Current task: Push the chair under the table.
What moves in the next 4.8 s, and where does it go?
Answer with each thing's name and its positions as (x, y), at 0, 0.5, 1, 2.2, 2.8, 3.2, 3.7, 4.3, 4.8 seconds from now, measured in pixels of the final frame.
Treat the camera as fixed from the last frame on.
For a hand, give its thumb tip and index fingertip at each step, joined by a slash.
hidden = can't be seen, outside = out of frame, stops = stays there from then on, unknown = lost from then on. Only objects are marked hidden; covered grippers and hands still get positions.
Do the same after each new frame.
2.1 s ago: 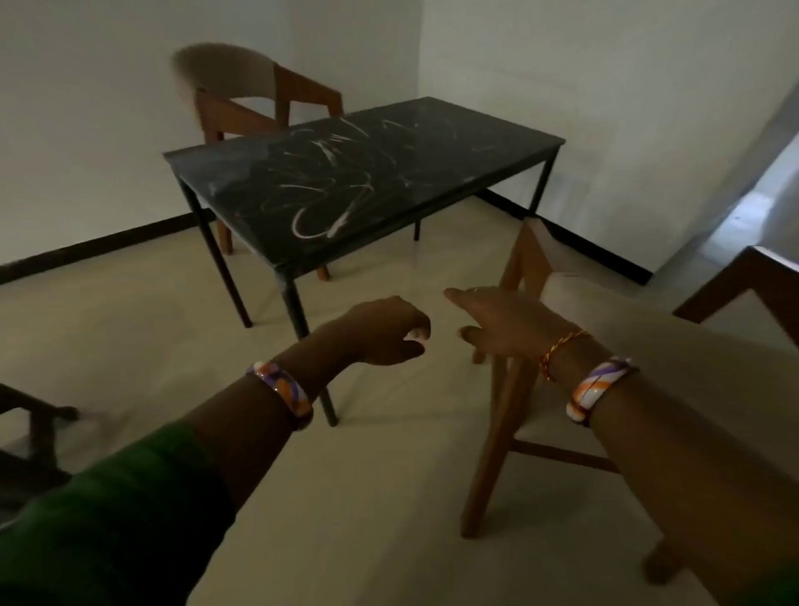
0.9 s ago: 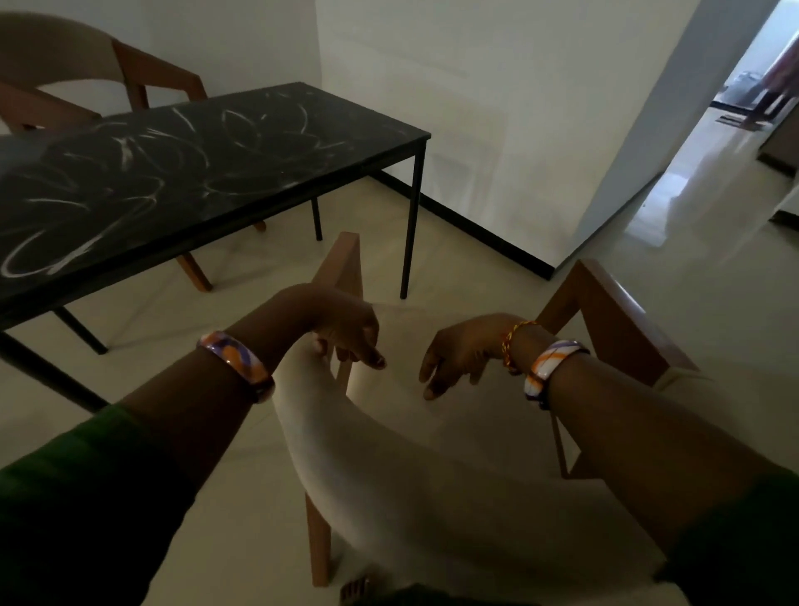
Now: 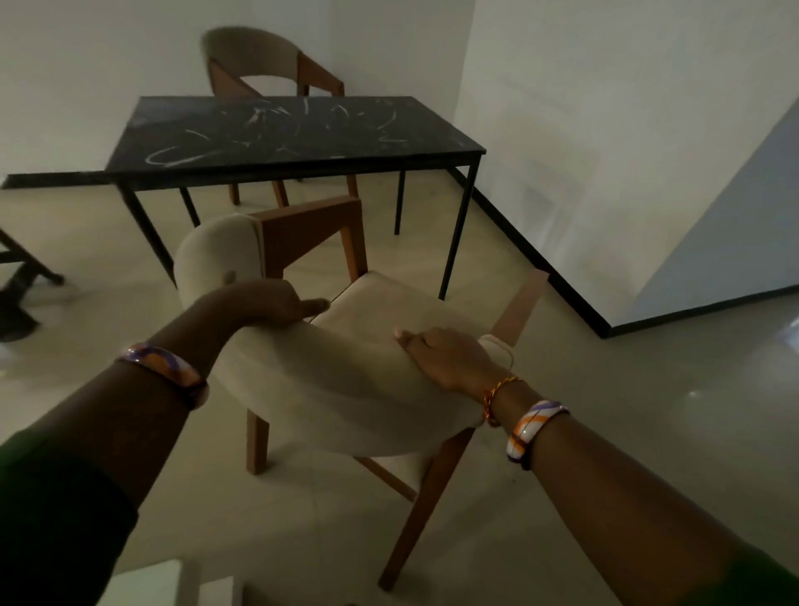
wooden armchair with beige upholstery: (362, 350) (364, 348) (367, 349) (396, 314) (402, 317) (385, 318) (371, 334) (373, 338) (360, 300)
left hand: (318, 300)/(290, 316) (273, 291)/(191, 276) (263, 297)/(180, 280) (304, 236)/(295, 238) (287, 227)/(273, 226) (259, 250)/(240, 248) (239, 274)/(214, 274) (266, 290)/(218, 299) (269, 242)/(229, 250)
right hand: (397, 323)/(408, 357) (429, 334)/(432, 334) (460, 338)/(497, 362) (388, 257)/(388, 261) (287, 290)/(292, 255) (280, 313)/(277, 277) (375, 356)/(341, 310) (459, 366)/(461, 306) (442, 288)/(438, 246)

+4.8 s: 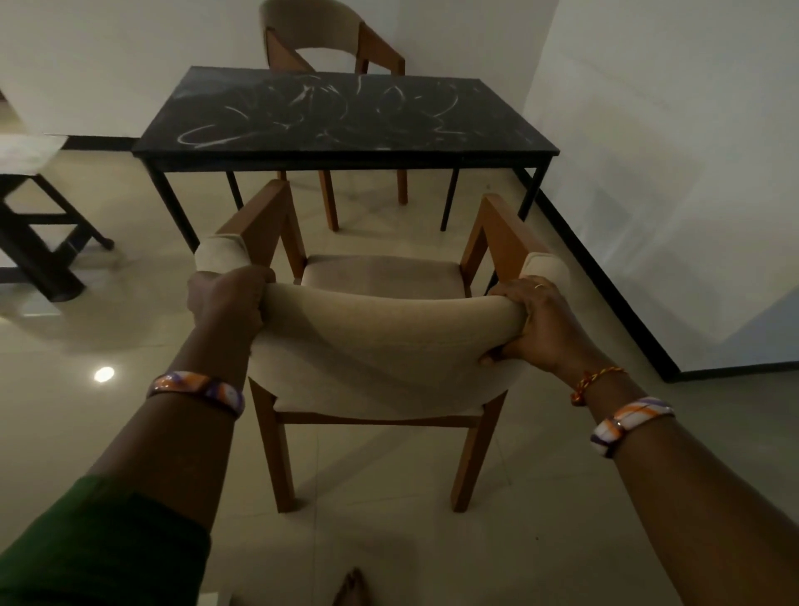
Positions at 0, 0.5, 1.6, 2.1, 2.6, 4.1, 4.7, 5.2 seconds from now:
wooden armchair with beige upholstery: (385, 325) (384, 311) (379, 314) (377, 310) (380, 296) (378, 294) (365, 296) (311, 315)
left hand: (269, 271)/(223, 274) (297, 239)/(277, 237) (400, 317)/(368, 273) (416, 303)/(367, 272) (414, 264)/(370, 247) (379, 212)/(374, 223) (393, 225)/(380, 234) (540, 224)/(508, 229)
right hand: (483, 355)/(485, 296) (478, 327)/(476, 269) (460, 261)/(462, 292) (475, 252)/(474, 274) (471, 225)/(470, 245) (474, 211)/(470, 229) (473, 213)/(468, 232) (527, 208)/(505, 201)

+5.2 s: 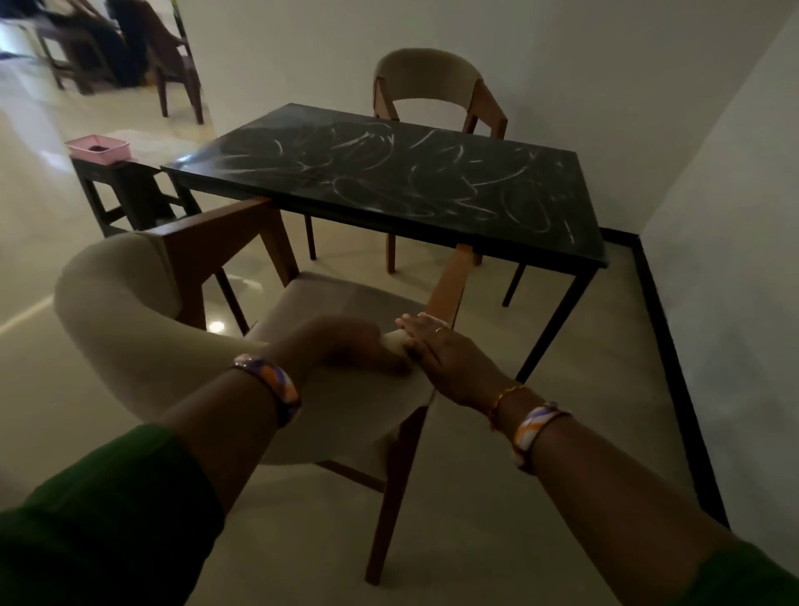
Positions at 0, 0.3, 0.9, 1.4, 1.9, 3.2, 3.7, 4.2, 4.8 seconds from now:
wooden armchair with beige upholstery: (437, 112) (437, 112) (437, 112) (437, 112) (437, 112) (446, 115) (446, 112) (448, 110) (462, 110)
left hand: (407, 367)/(386, 354) (440, 361)/(437, 333) (523, 224)/(514, 227) (615, 172)/(609, 174) (577, 128)/(574, 129) (491, 95)/(477, 97) (487, 97)/(478, 98) (490, 102)/(479, 97) (501, 107)/(488, 103)
right hand: (407, 337)/(398, 315) (425, 321)/(409, 302) (523, 219)/(511, 220) (630, 176)/(617, 180) (596, 141)/(587, 145) (487, 90)/(476, 83) (486, 92)/(473, 90) (488, 93)/(475, 89) (502, 97)/(487, 95)

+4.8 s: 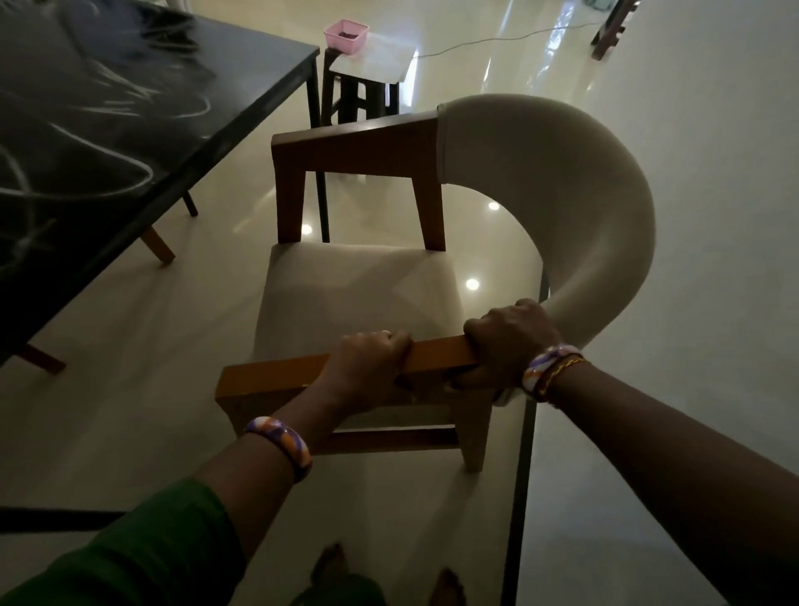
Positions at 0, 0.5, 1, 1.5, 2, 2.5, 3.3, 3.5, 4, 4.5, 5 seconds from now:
wooden armchair with beige upholstery: (424, 287) (399, 287) (374, 277) (363, 270) (355, 262) (349, 264) (348, 271) stops
left hand: (415, 386)/(408, 333) (360, 395)/(359, 338) (292, 375)/(296, 320) (248, 353)/(252, 310) (168, 324)/(187, 286) (194, 332)/(195, 278) (447, 284)/(400, 272) (423, 252)/(396, 278) (375, 267)/(369, 279) (366, 264)/(371, 290) (346, 246)/(336, 257)
right hand: (436, 373)/(465, 332) (375, 385)/(414, 345) (303, 365)/(328, 331) (256, 356)/(282, 322) (215, 316)/(238, 310) (226, 332)/(223, 304) (436, 226)/(447, 242) (430, 225)/(451, 247) (425, 203)/(432, 213) (437, 146)/(444, 148) (424, 144)/(424, 147)

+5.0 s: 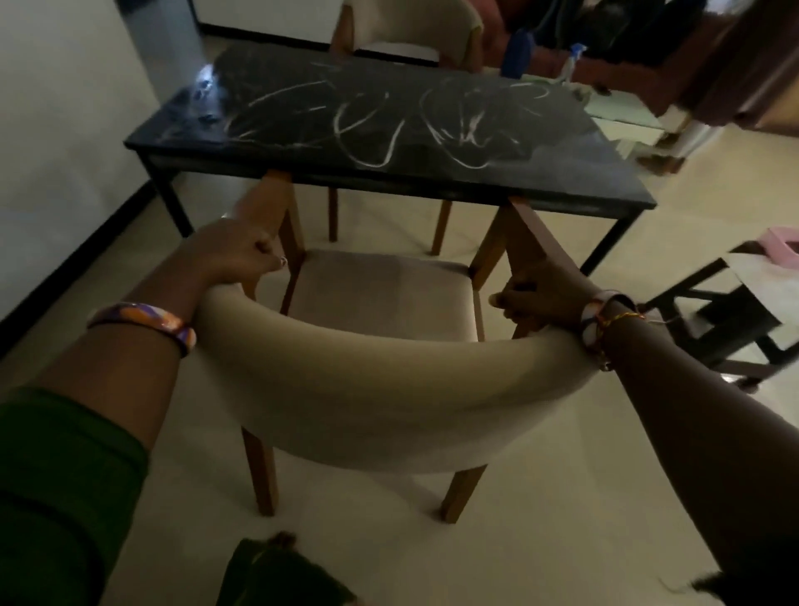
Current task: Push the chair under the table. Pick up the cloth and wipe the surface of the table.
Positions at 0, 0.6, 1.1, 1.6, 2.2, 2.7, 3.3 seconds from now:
left hand: (286, 258)/(280, 259) (282, 258)/(274, 260) (375, 318)/(363, 325) (667, 275)/(652, 270) (711, 319)/(690, 322) (767, 297)/(746, 303) outside/(794, 263)
right hand: (490, 297)/(499, 306) (476, 303)/(482, 316) (472, 307)/(475, 317) (646, 276)/(636, 287) (743, 296)/(732, 304) outside outside

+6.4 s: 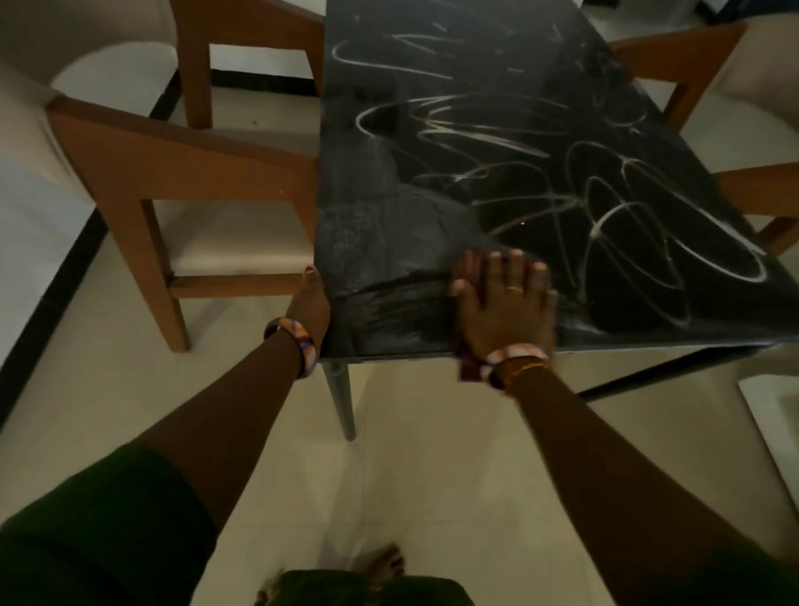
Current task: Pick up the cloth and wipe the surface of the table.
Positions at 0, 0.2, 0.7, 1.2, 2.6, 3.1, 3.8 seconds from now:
purple checkered cloth: (493, 312) (389, 321) (387, 320) (473, 321) (440, 319) (430, 296) (490, 263)
right hand: (442, 283)/(477, 248) (358, 305)/(384, 253) (344, 302)/(372, 253) (420, 296)/(456, 257) (414, 294)/(439, 247) (385, 277)/(411, 230) (449, 236)/(485, 207)

